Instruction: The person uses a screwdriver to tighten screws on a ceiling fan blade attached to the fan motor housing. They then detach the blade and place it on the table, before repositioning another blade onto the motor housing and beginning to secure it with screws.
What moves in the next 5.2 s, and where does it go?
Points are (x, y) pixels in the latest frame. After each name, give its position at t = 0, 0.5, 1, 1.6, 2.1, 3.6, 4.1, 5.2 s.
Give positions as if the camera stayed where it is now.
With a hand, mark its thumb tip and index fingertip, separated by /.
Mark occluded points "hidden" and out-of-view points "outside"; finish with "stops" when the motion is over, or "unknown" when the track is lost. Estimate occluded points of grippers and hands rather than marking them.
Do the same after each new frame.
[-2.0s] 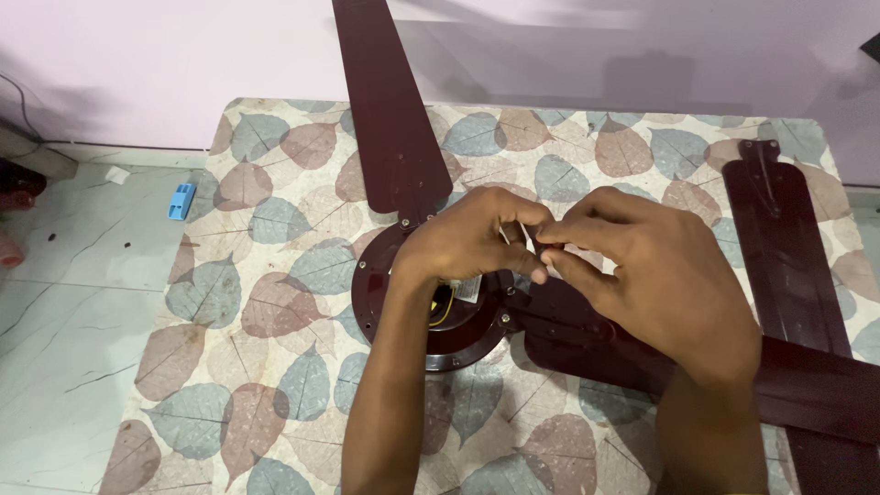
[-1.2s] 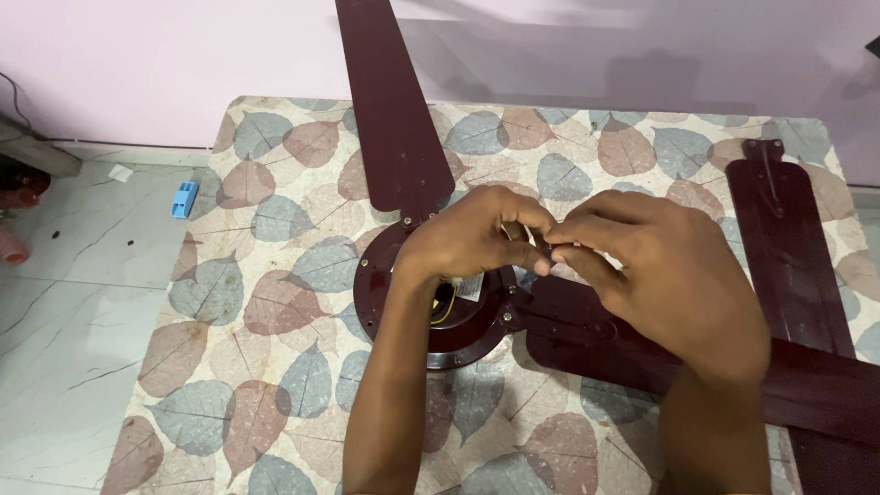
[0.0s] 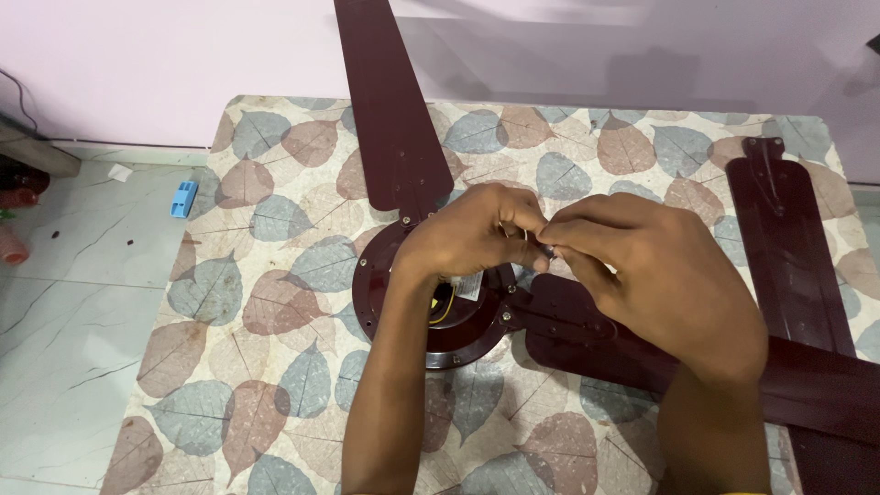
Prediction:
right hand: (559, 250)/(546, 234) (559, 258)/(555, 242) (576, 260)/(548, 245) (567, 259)/(547, 246) (555, 255)/(557, 232) (557, 251)/(562, 233) (555, 249)/(560, 228) (554, 256)/(551, 230)

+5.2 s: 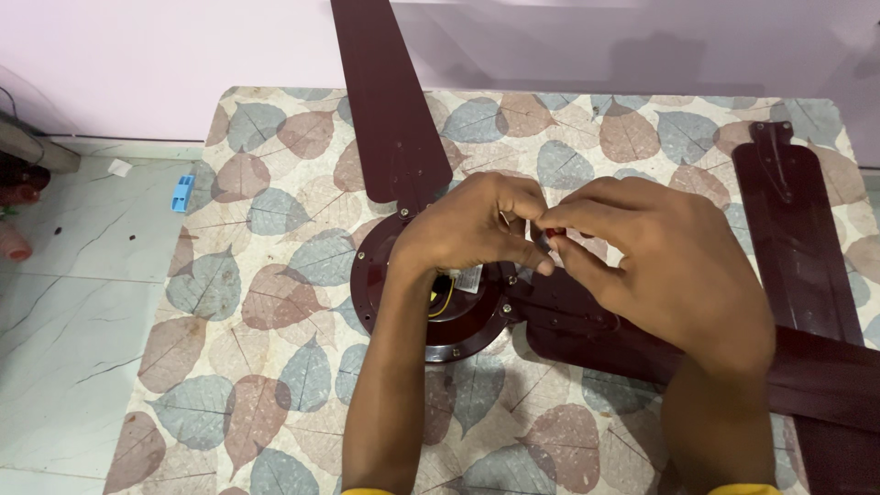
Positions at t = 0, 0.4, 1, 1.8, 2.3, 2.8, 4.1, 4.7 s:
clear screwdriver with red cap: (539, 246) (540, 246) (539, 246) (538, 248) (537, 247) (535, 249) (510, 254) (499, 219)
left hand: (550, 273)/(551, 246) (551, 274)/(555, 246) (549, 273)/(551, 247) (551, 277)/(554, 248) (550, 276)/(546, 241) (546, 279)/(537, 245) (543, 242)/(541, 238) (538, 176)/(552, 202)
right hand: (554, 247)/(551, 221) (561, 248)/(552, 226) (558, 248)/(556, 224) (559, 251)/(547, 228) (558, 249)/(554, 229) (559, 255)/(538, 237) (548, 272)/(561, 261) (520, 289)/(518, 279)

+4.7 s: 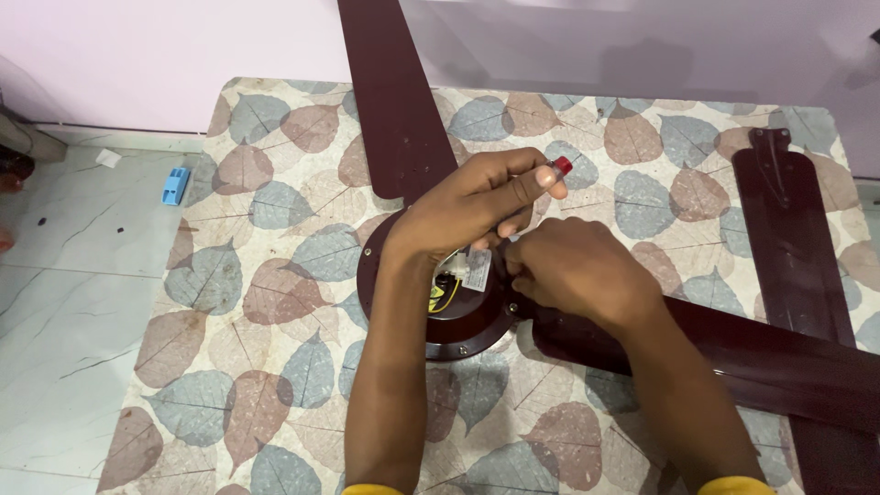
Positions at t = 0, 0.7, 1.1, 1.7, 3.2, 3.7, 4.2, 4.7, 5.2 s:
clear screwdriver with red cap: (507, 216) (511, 219) (525, 219) (550, 212) (523, 153) (549, 172) (558, 194) (546, 243) (541, 263)
left hand: (548, 172)/(560, 198) (560, 190)/(551, 217) (563, 193)/(567, 212) (582, 202)/(599, 182) (541, 128)/(547, 117) (569, 170)/(555, 159) (576, 194)/(557, 184) (563, 254)/(537, 228) (555, 276)/(541, 246)
right hand: (525, 286)/(523, 276) (537, 274)/(540, 268) (553, 266)/(562, 255) (570, 253)/(586, 242) (598, 173)/(574, 145) (580, 168)/(565, 145) (581, 195)/(572, 140) (570, 236)/(556, 200) (570, 255)/(564, 229)

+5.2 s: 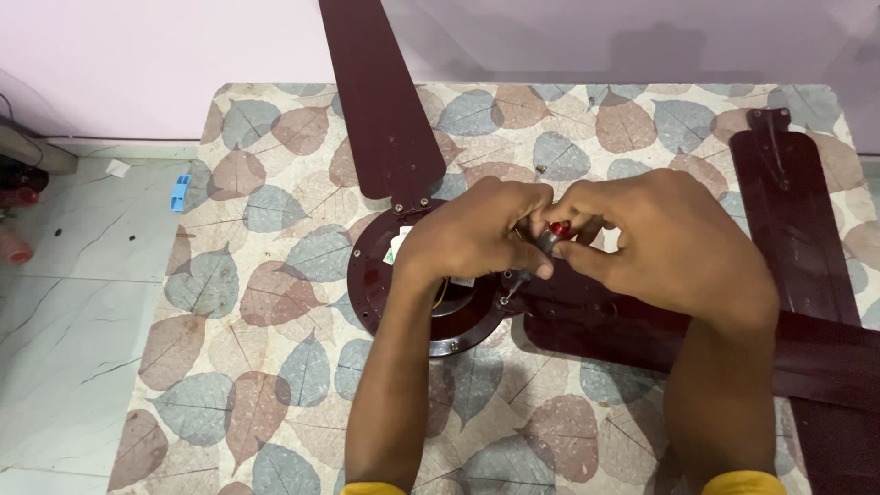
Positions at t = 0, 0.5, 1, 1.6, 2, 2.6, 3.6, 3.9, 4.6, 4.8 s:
left hand: (548, 272)/(534, 241) (550, 272)/(532, 238) (540, 286)/(527, 245) (535, 285)/(531, 234) (543, 272)/(543, 228) stops
right hand: (561, 250)/(555, 224) (565, 250)/(559, 224) (540, 252)/(538, 236) (554, 281)/(524, 271) (561, 264)/(526, 236) (562, 268)/(527, 239) (561, 264)/(526, 238) (562, 260)/(528, 236) (559, 261)/(526, 238) (551, 270)/(526, 240)

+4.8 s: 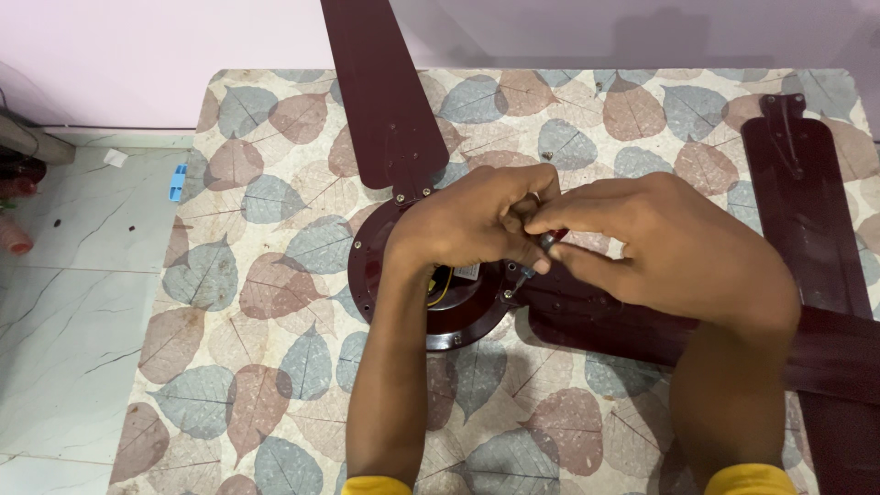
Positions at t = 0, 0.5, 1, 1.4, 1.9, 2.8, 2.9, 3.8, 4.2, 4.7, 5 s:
clear screwdriver with red cap: (538, 258) (532, 265) (535, 264) (533, 263) (533, 264) (533, 265) (533, 265) (532, 262) (532, 263) (530, 271) (527, 274)
left hand: (548, 261)/(542, 222) (544, 271)/(552, 225) (540, 268)/(545, 233) (544, 265)/(551, 230) (544, 266)/(546, 232) (543, 267)/(539, 232) (543, 267)/(536, 233) (540, 264)/(539, 234) (541, 268)/(539, 236) (536, 286)/(530, 257) (529, 296)/(541, 276)
right hand: (555, 260)/(530, 229) (544, 266)/(528, 256) (540, 266)/(527, 243) (544, 260)/(531, 243) (543, 262)/(530, 245) (540, 264)/(530, 247) (542, 264)/(531, 245) (543, 265)/(537, 240) (542, 265)/(536, 240) (544, 280)/(532, 273) (541, 289)/(529, 279)

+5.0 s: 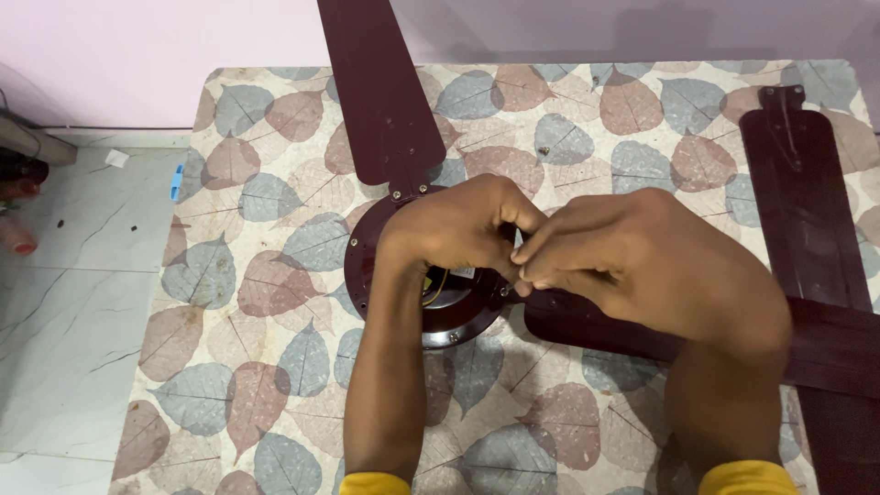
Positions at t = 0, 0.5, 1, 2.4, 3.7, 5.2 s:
left hand: (527, 291)/(539, 271) (533, 275)/(532, 256) (538, 270)/(535, 246) (537, 277)/(529, 256) (527, 292)/(524, 267) (539, 278)/(553, 242)
right hand: (537, 284)/(525, 274) (524, 283)/(524, 229) (548, 252)/(548, 226) (546, 260)/(541, 239) (533, 280)/(515, 229) (547, 259)/(532, 231)

